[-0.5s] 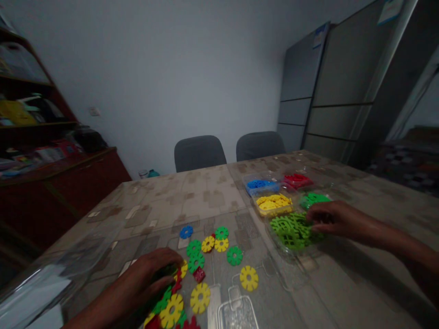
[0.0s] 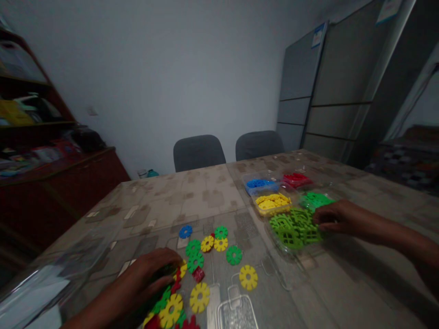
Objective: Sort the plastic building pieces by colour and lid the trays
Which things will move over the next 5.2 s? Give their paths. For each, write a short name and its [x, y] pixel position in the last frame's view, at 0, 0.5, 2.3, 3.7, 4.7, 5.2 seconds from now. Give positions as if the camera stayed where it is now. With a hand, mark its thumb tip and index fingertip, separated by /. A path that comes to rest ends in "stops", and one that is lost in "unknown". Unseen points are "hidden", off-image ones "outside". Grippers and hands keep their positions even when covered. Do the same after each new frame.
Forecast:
left hand: [175, 277]/[183, 268] [165, 274]/[174, 263] [152, 281]/[166, 270] [176, 281]/[186, 264] [180, 278]/[189, 269] [179, 280]/[190, 270]

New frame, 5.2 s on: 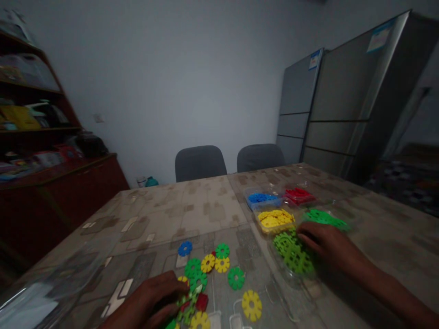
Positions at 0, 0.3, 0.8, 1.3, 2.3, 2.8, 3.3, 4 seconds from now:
lime green frame piece: [189, 302] [184, 307] [184, 307] [184, 307] [223, 263] [302, 241] hidden hidden
left hand: [178, 306]/[191, 294] [163, 281]/[172, 276] [166, 284]/[174, 278] [164, 288]/[175, 280] [167, 283]/[174, 279] [166, 282]/[174, 277] [159, 288]/[168, 278] [151, 301]/[164, 286]
right hand: [301, 234]/[300, 240] [282, 258]/[276, 261] [215, 275]/[204, 270] [215, 271]/[209, 272] [230, 259]/[220, 261] [310, 250]/[304, 253] [301, 254]/[312, 265] outside

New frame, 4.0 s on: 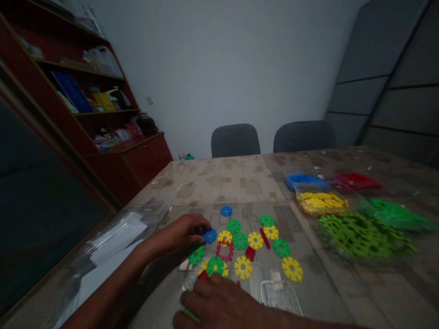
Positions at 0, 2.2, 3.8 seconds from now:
right hand: outside/[191, 320] [362, 204]/[347, 203] unknown

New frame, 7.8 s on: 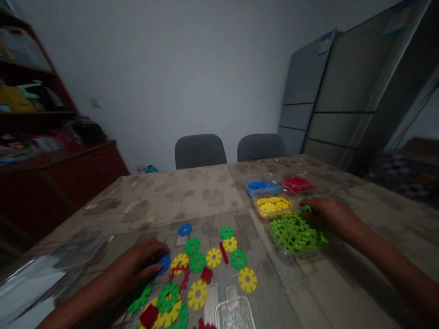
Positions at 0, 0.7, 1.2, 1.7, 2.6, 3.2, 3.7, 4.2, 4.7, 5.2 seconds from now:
right hand: [304, 212]/[301, 213] [297, 220]/[293, 222] [281, 227]/[279, 229] [313, 209]/[307, 210] [304, 214]/[312, 221] [304, 216]/[309, 221] [315, 222]/[328, 232] [315, 223]/[327, 233] [306, 212]/[311, 219] [304, 209]/[304, 215]

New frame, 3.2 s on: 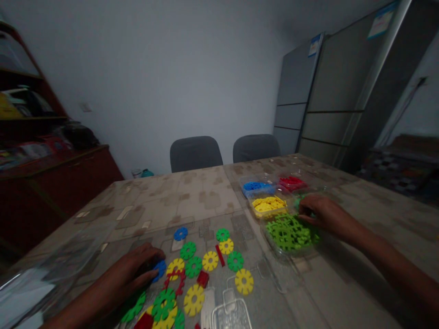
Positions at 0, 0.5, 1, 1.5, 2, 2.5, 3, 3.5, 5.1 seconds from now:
right hand: [298, 215]/[303, 219] [309, 220]/[322, 229] [310, 221]/[321, 231] [300, 210]/[305, 217] [298, 208]/[299, 213] [282, 222]/[288, 223] [306, 212]/[305, 213] [317, 220]/[309, 217] [292, 220]/[283, 218]

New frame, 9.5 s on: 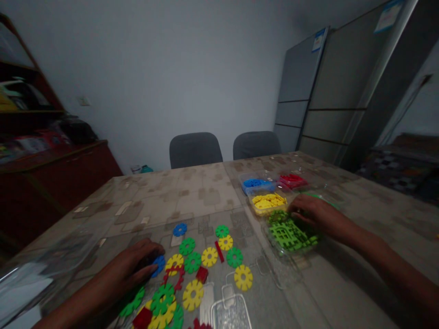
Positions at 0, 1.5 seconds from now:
right hand: [293, 213]/[290, 216] [312, 235]/[314, 234]

